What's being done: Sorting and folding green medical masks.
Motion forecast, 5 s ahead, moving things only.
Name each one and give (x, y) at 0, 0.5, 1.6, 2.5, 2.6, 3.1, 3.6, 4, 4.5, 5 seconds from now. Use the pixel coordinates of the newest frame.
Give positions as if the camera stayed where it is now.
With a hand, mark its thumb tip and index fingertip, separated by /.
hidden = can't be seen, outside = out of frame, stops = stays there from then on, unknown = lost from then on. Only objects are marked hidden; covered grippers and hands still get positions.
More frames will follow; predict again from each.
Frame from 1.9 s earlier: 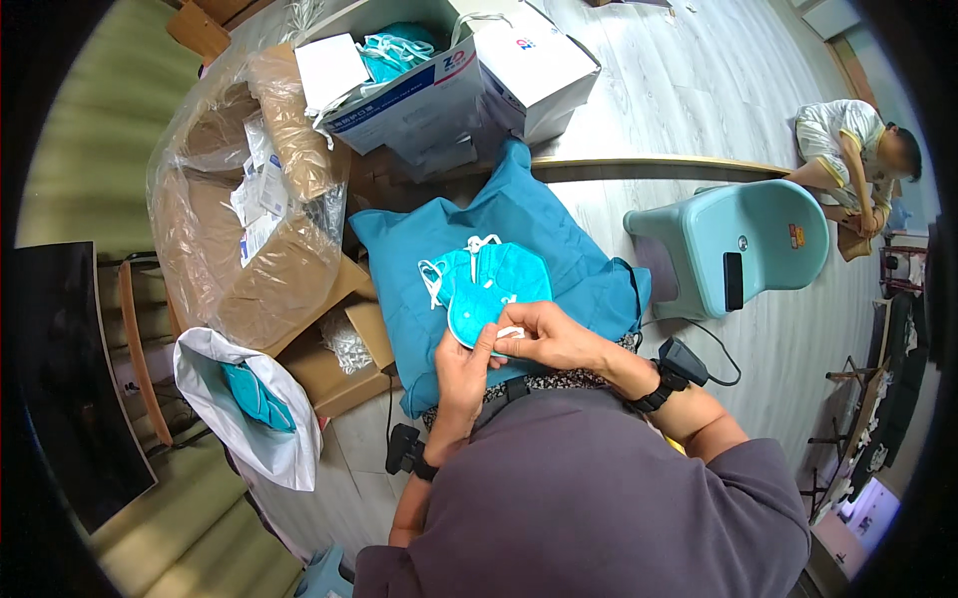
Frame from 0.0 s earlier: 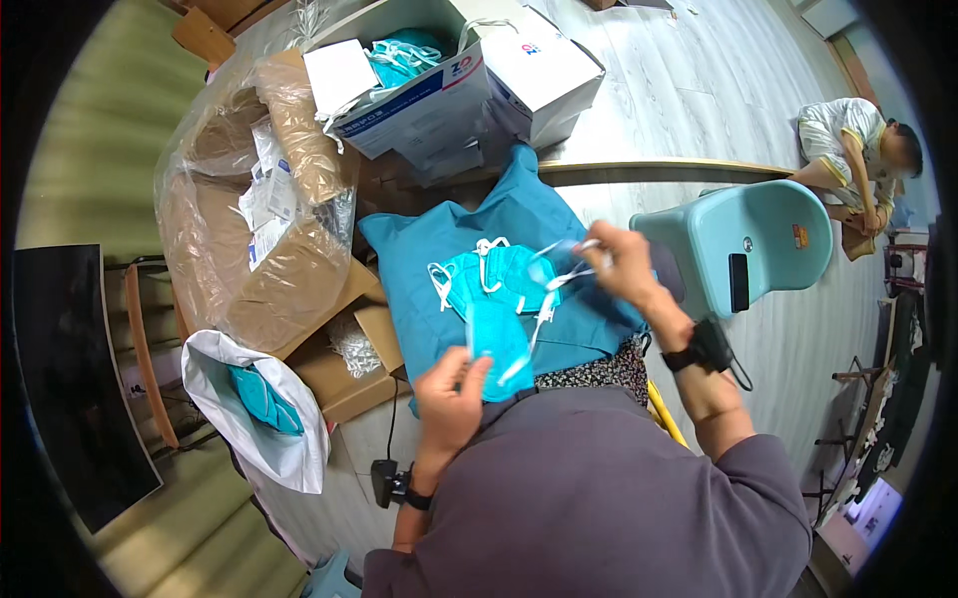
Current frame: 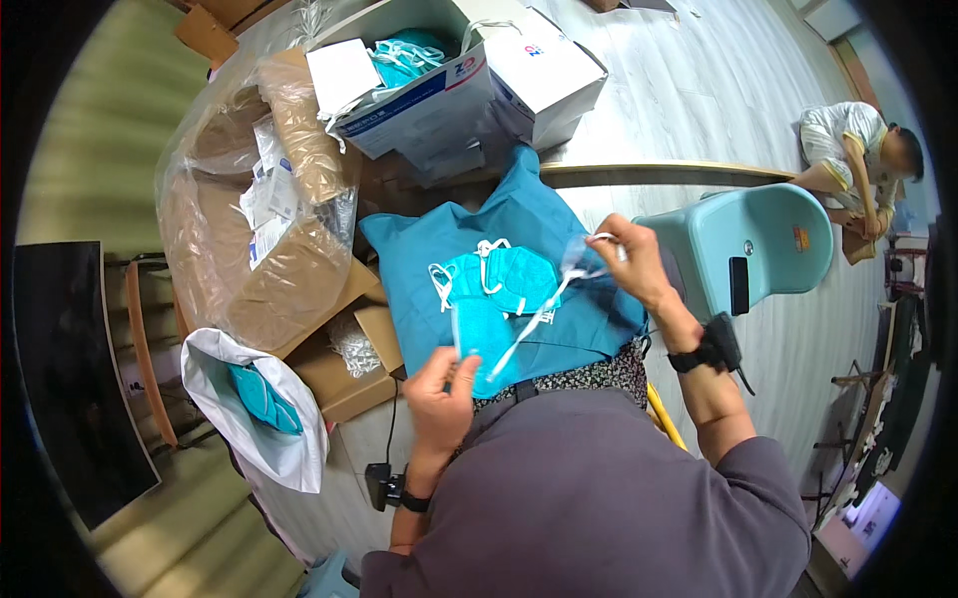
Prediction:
teal folded mask: (485, 341) (469, 332) (383, 343) hidden hidden hidden hidden hidden hidden hidden
teal folded mask: (522, 278) (522, 278) (522, 278) (522, 278) (522, 278) (523, 278) (537, 253) (540, 223) (565, 185) (497, 309)
white elastic strap: (554, 296) (495, 365) (586, 232) (457, 352) (409, 367) hidden hidden hidden hidden hidden
left hand: (477, 356)/(469, 366) (456, 331)/(445, 319) (374, 359)/(380, 363) (441, 355)/(450, 356) (374, 370)/(389, 369) (388, 343)/(373, 330) (485, 271)/(480, 257) (494, 250)/(481, 241) (534, 308)/(523, 322) (424, 297)/(463, 323)
right hand: (581, 252)/(587, 253) (471, 341)/(471, 351) (567, 245)/(593, 251) (481, 308)/(476, 317) (496, 305)/(491, 309) (547, 272)/(558, 246) (567, 256)/(571, 251) (577, 232)/(576, 223) (610, 187)/(605, 185) (531, 246)/(528, 226)

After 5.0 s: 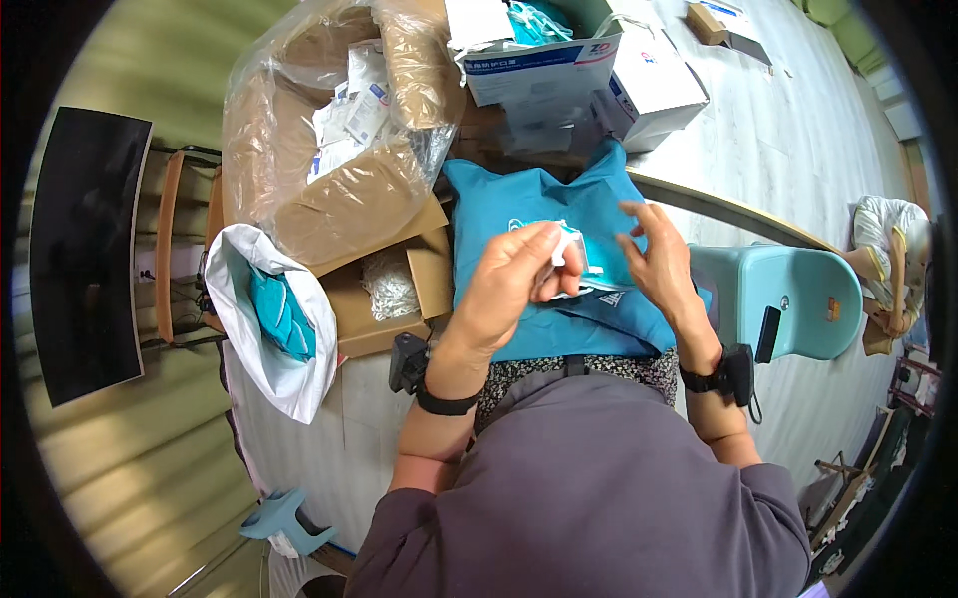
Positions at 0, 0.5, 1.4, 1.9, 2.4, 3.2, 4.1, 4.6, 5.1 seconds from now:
teal folded mask: (602, 265) (606, 290) (639, 277) (638, 301) (578, 271) (590, 263) (601, 254) (583, 234) (564, 247)
left hand: (549, 227)/(573, 266) (576, 238)/(595, 283) (602, 313)/(592, 338) (582, 325)/(571, 350) (558, 263)/(587, 289) (428, 261)/(439, 272) (577, 267)/(586, 278) (566, 248)/(554, 222) (578, 264)/(553, 241)
right hand: (627, 225)/(628, 206) (597, 233)/(621, 258) (672, 201)/(680, 214) (659, 217)/(674, 233) (589, 237)/(623, 259) (608, 235)/(641, 261) (614, 263)/(649, 287) (608, 244)/(623, 246) (575, 274)/(586, 276)

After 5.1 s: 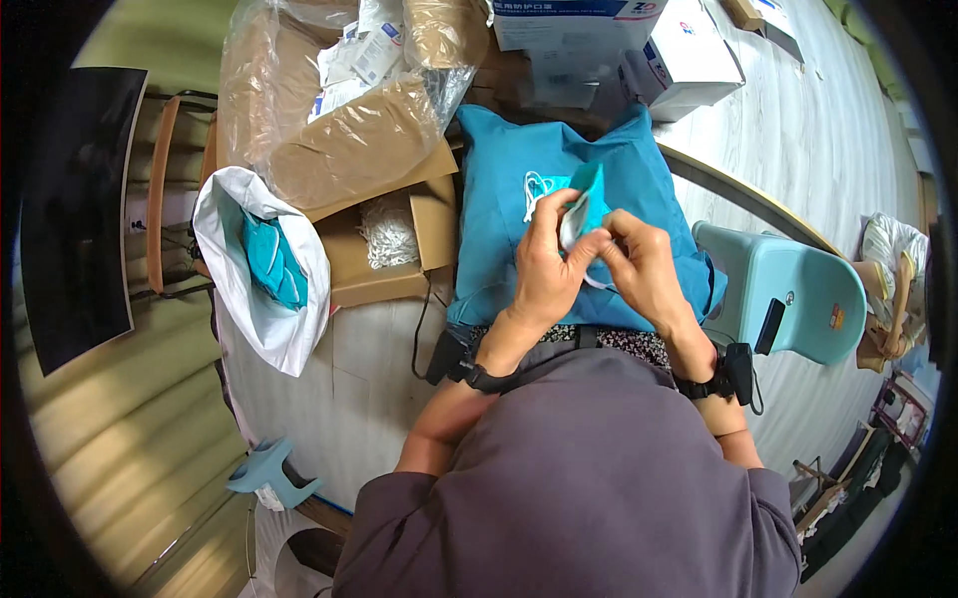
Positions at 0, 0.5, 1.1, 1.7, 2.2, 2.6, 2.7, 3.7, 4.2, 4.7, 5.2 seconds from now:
teal folded mask: (585, 209) (606, 203) (601, 193) (586, 206) (612, 246) (622, 248) (635, 183) (590, 191) (582, 197) (606, 277) (560, 234)
left hand: (601, 230)/(575, 202) (585, 238)/(575, 228) (579, 224)/(576, 213) (604, 243)/(601, 224) (578, 227)/(605, 215) (591, 250)/(609, 238) (594, 248)/(610, 235) (575, 221)/(564, 225) (586, 223)/(579, 220) (605, 270)/(595, 285) (548, 260)/(553, 252)
right hand: (595, 240)/(606, 244) (602, 235)/(606, 233) (627, 207)/(645, 202) (660, 195)/(662, 205) (621, 236)/(622, 190) (633, 224)/(632, 228) (646, 203)/(640, 214) (627, 216)/(629, 237) (601, 218)/(612, 231) (674, 161)/(685, 179) (640, 182)/(637, 184)

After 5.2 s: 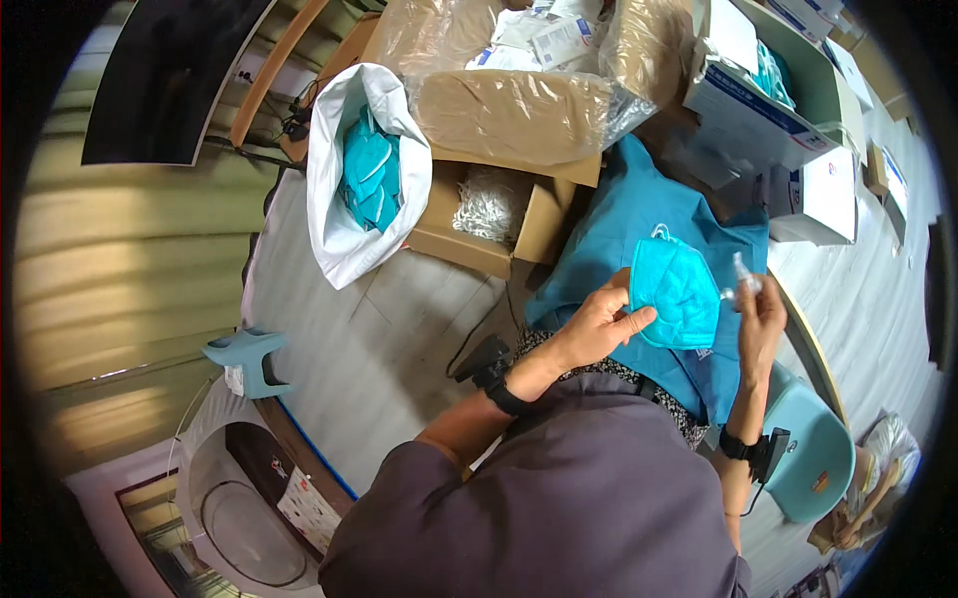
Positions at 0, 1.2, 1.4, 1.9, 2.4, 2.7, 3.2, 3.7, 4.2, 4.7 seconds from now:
teal folded mask: (674, 293) (444, 170) (369, 143) hidden hidden hidden hidden hidden hidden hidden
teal folded mask: (678, 274) (678, 274) (678, 274) (678, 274) (736, 289) (768, 289) (801, 291) (753, 300) (739, 329) (722, 360)
left hand: (655, 309)/(659, 304) (436, 182)/(441, 191) (366, 153)/(375, 153) (631, 243)/(634, 239) (675, 276)/(676, 250) (732, 281)/(725, 253) (736, 360)/(734, 350) (672, 238)/(683, 299) (718, 335)/(706, 359) (708, 393)/(674, 410)
right hand: (745, 283)/(741, 283) (688, 309)/(680, 311) (697, 315)/(690, 317) (692, 304)/(720, 281) (760, 323)/(764, 321) (794, 329)/(797, 324) (819, 335)/(819, 333) (757, 324)/(753, 327) (722, 324)/(718, 336) (768, 374)/(790, 412)

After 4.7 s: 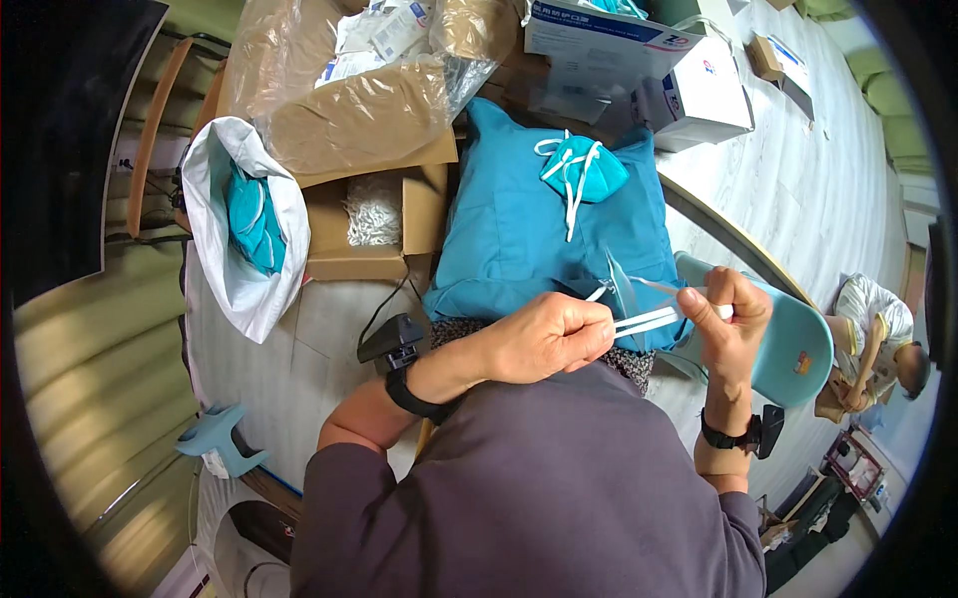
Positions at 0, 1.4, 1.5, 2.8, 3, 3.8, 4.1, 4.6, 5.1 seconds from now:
teal folded mask: (620, 292) (569, 304) (570, 302) (633, 198) (633, 195) (633, 171) (670, 191) (657, 190) (647, 228)
teal folded mask: (584, 169) (584, 169) (584, 169) (548, 255) stops
left hand: (615, 330)/(586, 358) (548, 245)/(567, 253) (544, 250)/(562, 258) (442, 167)/(446, 168) (425, 155)/(435, 156) (615, 221)/(627, 213) (629, 259)/(625, 285) (470, 182)/(497, 225) (588, 215)/(598, 253)
right hand: (681, 289)/(724, 319) (616, 284)/(616, 275) (628, 248)/(626, 244) (686, 221)/(676, 216) (687, 214)/(677, 208) (671, 203)/(667, 193) (698, 193)/(695, 185) (691, 228)/(694, 222) (615, 250)/(596, 208)

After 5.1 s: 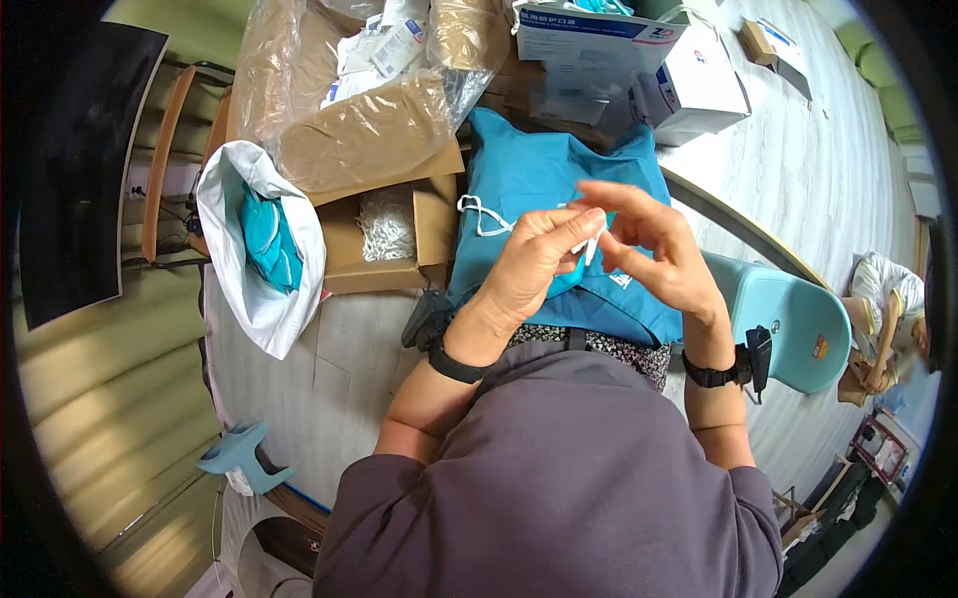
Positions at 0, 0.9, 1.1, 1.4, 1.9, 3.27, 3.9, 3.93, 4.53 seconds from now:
teal folded mask: (648, 218) (632, 287) (662, 277) (656, 279) (659, 284) (611, 227) (558, 171) (562, 175) (615, 218)
left hand: (591, 210)/(604, 246) (601, 319)/(579, 352) (590, 329)/(569, 361) (576, 342)/(553, 369) (565, 340)/(554, 362) (612, 246)/(608, 269) (571, 207)/(582, 216) (572, 209)/(582, 216) (616, 244)/(607, 251)
right hand: (619, 242)/(597, 202) (723, 241)/(722, 248) (752, 233)/(749, 240) (773, 230)/(770, 237) (780, 226)/(768, 232) (655, 264)/(645, 281) (653, 289)/(640, 249) (663, 271)/(658, 228) (634, 219)/(634, 227)

